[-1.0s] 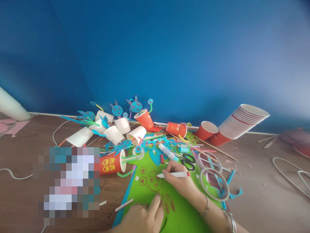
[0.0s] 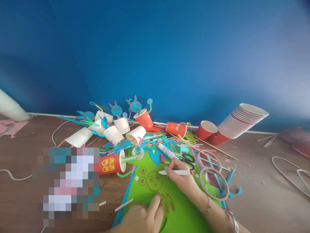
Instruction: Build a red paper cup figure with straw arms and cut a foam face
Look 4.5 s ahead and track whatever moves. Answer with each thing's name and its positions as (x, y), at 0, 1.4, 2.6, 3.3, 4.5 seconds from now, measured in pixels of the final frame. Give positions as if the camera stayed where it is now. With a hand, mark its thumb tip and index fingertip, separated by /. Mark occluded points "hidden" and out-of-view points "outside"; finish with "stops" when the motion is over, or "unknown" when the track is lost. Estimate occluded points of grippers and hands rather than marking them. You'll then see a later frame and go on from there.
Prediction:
white marker with red end: (175, 172) (172, 176) (170, 176) (169, 177) (175, 176)
right hand: (164, 168)/(171, 174) (159, 173)/(166, 177) (158, 173)/(164, 176) (156, 175)/(163, 178) (161, 172)/(169, 176)

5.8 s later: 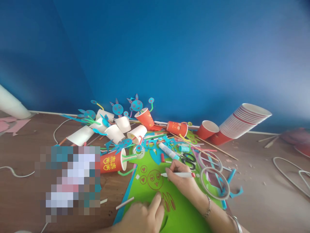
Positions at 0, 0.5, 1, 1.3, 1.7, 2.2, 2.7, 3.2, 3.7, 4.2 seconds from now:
white marker with red end: (178, 175) (180, 171) (182, 171) (183, 172) (189, 168) (195, 167) (194, 170) (187, 170) (173, 161) (163, 159)
red marker cap: (163, 157) (163, 157) (163, 157) (163, 157) (163, 157) (162, 159) (164, 158) (167, 167) (156, 157) (153, 154)
left hand: (154, 214)/(159, 204) (155, 214)/(161, 204) (156, 222)/(161, 213) (140, 180)/(150, 175) (136, 170)/(142, 166) (157, 159)/(161, 160) (161, 160)/(164, 161) (172, 167)/(166, 169) (157, 158)/(162, 155) (153, 197)/(156, 188)
right hand: (166, 169)/(173, 175) (166, 163)/(172, 170) (169, 160)/(175, 170) (169, 159)/(176, 169) (177, 157)/(179, 166) (190, 154)/(186, 166) (187, 156)/(182, 168) (178, 158)/(175, 168) (176, 157)/(174, 160) (171, 164)/(166, 163)

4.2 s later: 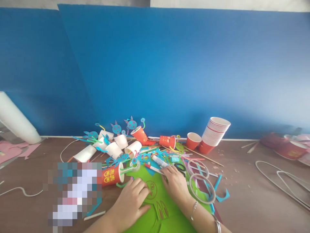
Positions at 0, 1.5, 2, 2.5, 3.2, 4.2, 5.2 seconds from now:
red marker cap: (147, 166) (139, 163) stops
black-handled scissors: (180, 168) hidden hidden hidden (177, 219) (176, 196) (170, 183)
large green foam sheet: (165, 204) (171, 208) (171, 208) (171, 208) (169, 206) (170, 208) (169, 206)
left hand: (148, 207)/(150, 197) (156, 210)/(155, 216) (157, 210)/(155, 215) (156, 208)/(159, 211) (155, 207)/(158, 210) (154, 211)/(159, 209) (154, 214)/(157, 209)

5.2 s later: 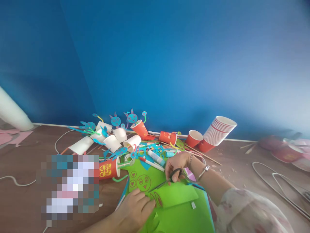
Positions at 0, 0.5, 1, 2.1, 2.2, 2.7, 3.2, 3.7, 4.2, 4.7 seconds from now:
black-handled scissors: (169, 179) (168, 181) (165, 183) (162, 183) (162, 183) (156, 162) (156, 167) (149, 175) stops
large green foam sheet: (170, 204) (170, 204) (169, 204) (168, 204) (168, 205) (169, 190) stops
left hand: (152, 209)/(155, 204) (150, 204)/(153, 204) (148, 199)/(154, 198) (149, 204)/(154, 198) (148, 204)/(153, 200) (143, 174)/(150, 161) (144, 159)/(140, 167) (145, 162)/(140, 172) stops
right hand: (176, 183)/(169, 184) (173, 183)/(168, 186) (170, 185)/(166, 190) (168, 186)/(163, 188) (168, 186)/(163, 187) (152, 171)/(155, 159) (147, 173)/(151, 165) (142, 180)/(143, 178) (143, 180)/(141, 174) (143, 178)/(140, 174)

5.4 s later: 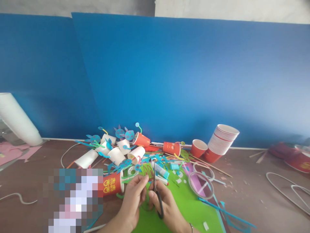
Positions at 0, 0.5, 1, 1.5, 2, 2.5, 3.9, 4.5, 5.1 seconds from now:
left hand: (149, 175)/(144, 188) (148, 174)/(143, 187) (150, 175)/(146, 183) (150, 174)/(146, 181) (150, 174)/(149, 180) (151, 176)/(149, 180) (150, 175)/(148, 180) (151, 176)/(148, 181) (149, 174)/(146, 181)
right hand: (150, 192)/(150, 194) (150, 192)/(150, 195) (148, 194)/(150, 196) (147, 194)/(150, 196) (146, 197)/(149, 196) (145, 197)/(150, 196) (146, 195)/(151, 195) stops

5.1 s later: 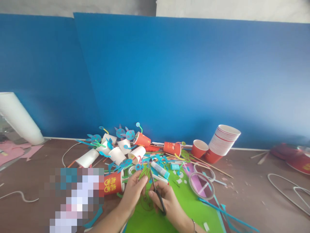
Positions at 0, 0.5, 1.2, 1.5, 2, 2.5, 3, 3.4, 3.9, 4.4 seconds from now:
left hand: (150, 174)/(146, 181) (149, 175)/(147, 181) (151, 175)/(150, 175) (152, 177)/(152, 176) (153, 179)/(154, 177) (153, 179)/(153, 177) (154, 179)/(154, 178) (152, 178)/(151, 178) (149, 173)/(146, 180) (146, 170)/(144, 178)

